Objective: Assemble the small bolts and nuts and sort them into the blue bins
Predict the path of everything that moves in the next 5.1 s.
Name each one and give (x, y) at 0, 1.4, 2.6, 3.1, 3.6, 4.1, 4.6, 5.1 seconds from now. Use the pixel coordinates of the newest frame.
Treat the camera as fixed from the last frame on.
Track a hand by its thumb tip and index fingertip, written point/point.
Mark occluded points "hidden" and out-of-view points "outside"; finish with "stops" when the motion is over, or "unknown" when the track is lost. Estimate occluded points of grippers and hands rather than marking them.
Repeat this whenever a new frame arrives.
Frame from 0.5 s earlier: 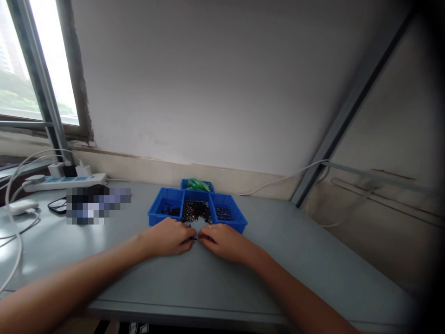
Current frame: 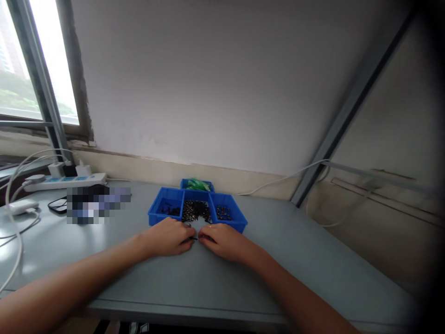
short silver bolt with nut: hidden hidden hidden hidden (190, 226) (194, 233) stops
left hand: (192, 245)/(188, 240) (192, 245)/(187, 242) (196, 239)/(192, 240) (196, 235)/(196, 235) (183, 209)/(183, 203) (189, 227)/(186, 224) (192, 243)/(191, 238) (196, 240)/(194, 235)
right hand: (201, 239)/(204, 243) (203, 238)/(202, 244) (198, 241)/(199, 239) (197, 240)/(196, 233) (194, 241)/(188, 231) (194, 243)/(193, 237) (196, 242)/(196, 240) (196, 241)/(194, 233)

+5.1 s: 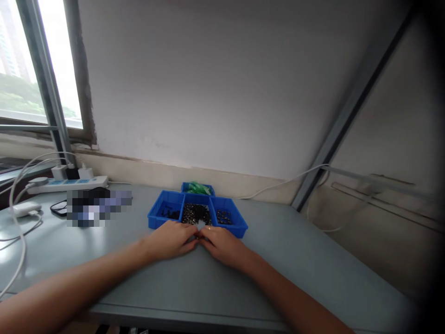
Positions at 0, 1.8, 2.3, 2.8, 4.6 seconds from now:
short silver bolt with nut: (198, 237) (194, 243) (197, 245) (200, 246) hidden
left hand: (197, 244)/(195, 238) (192, 248)/(187, 258) unknown
right hand: (197, 245)/(195, 236) (199, 248)/(196, 250) unknown

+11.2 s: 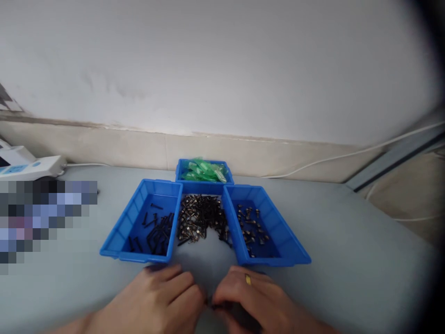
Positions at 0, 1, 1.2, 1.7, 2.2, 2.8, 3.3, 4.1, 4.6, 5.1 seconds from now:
black bolt: hidden hidden hidden hidden hidden hidden (215, 260) (214, 260) (207, 296) (207, 314)
left hand: (199, 300)/(193, 320) (196, 287)/(202, 298) (194, 306)/(190, 321) (195, 318)/(188, 331) (200, 326)/outside (189, 332)/outside (188, 330)/outside outside (202, 308)/(189, 319) (202, 307)/(190, 327)

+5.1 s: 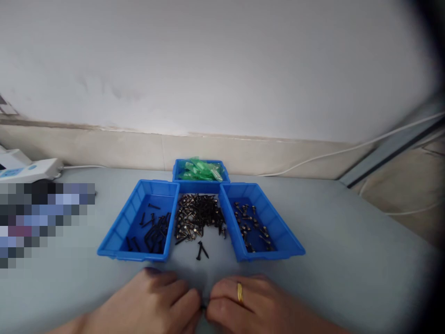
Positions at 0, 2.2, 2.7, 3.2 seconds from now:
black bolt: (204, 309) hidden (206, 327) (207, 318)
right hand: (214, 314)/(213, 326) (212, 322)/(223, 327) (212, 324)/(225, 328) (217, 311)/(221, 326)

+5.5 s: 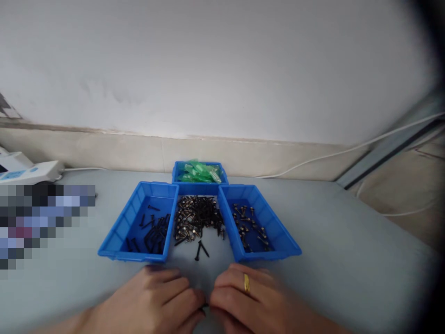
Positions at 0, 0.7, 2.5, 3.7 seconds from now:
black bolt: (206, 306) (203, 291) (200, 306) (214, 299)
left hand: (202, 312)/(192, 321) (198, 305)/(205, 292) (183, 304)/(185, 325) (198, 314)/(212, 299)
right hand: (220, 304)/(212, 313) (211, 313)/(202, 309) (220, 307)/(210, 313) (221, 289)/(212, 304)

